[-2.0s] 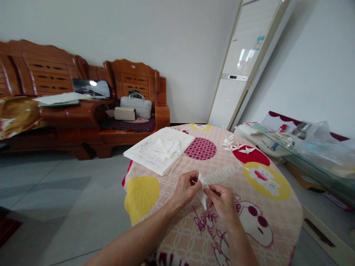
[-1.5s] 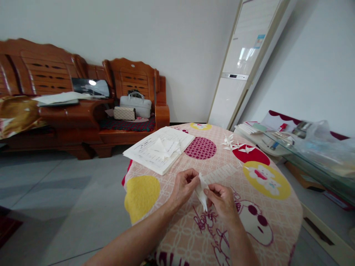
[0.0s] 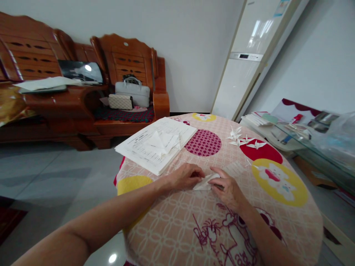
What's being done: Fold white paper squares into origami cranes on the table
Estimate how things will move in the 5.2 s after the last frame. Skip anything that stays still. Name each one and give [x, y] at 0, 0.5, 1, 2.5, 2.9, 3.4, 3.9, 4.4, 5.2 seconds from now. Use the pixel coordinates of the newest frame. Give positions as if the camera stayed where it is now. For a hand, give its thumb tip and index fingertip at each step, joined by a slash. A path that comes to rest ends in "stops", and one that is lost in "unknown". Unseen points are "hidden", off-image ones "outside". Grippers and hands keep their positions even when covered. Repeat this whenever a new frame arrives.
left hand: [199, 180]/[205, 180] [194, 185]/[205, 182] [196, 188]/[202, 184] [196, 183]/[202, 181] [196, 184]/[202, 180] [197, 188]/[202, 182] [197, 189]/[206, 177] [197, 189]/[205, 181] [198, 189]/[199, 187]
right hand: [215, 186]/[207, 185] [211, 185]/[207, 186] [210, 185]/[207, 187] [208, 183]/[206, 186] [208, 183]/[207, 187] [209, 182]/[208, 187] [214, 180]/[210, 184] [213, 180]/[210, 182] [209, 180]/[203, 181]

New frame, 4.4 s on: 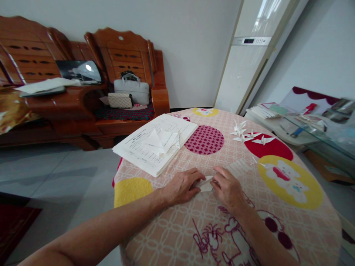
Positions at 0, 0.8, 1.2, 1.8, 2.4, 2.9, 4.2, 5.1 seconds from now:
left hand: [198, 190]/[206, 182] [198, 191]/[200, 188] [199, 191]/[202, 190] [198, 191]/[203, 187] [199, 192]/[205, 185] [198, 192]/[201, 187] [198, 192]/[202, 186] [195, 195]/[204, 186]
right hand: [215, 180]/[212, 183] [211, 181]/[204, 181] [208, 182]/[205, 183] [207, 181]/[205, 182] [210, 178]/[207, 179] [209, 180]/[208, 183] [212, 179]/[205, 179] [209, 180]/[204, 181]

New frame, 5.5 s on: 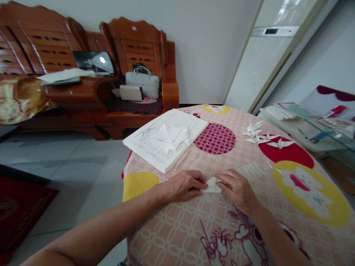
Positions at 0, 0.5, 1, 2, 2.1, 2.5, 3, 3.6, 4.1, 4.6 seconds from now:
partly folded white origami paper: [212, 185] [216, 185] [221, 183] [222, 181] [222, 182] [222, 181] [220, 184] stops
left hand: [203, 195]/[209, 193] [206, 193]/[213, 188] [211, 192]/[223, 190] [208, 192]/[223, 190] [209, 193]/[223, 191] [209, 193]/[224, 189] [208, 190]/[223, 188] [208, 191]/[223, 178] [209, 190]/[221, 189] [208, 192]/[222, 190]
right hand: [219, 181]/[214, 178] [223, 179]/[219, 175] [225, 179]/[223, 174] [227, 181]/[225, 168] [227, 179]/[225, 169] [228, 180]/[227, 173] [229, 179]/[227, 178] [227, 182]/[221, 180] [227, 180]/[225, 183] [227, 180]/[224, 185]

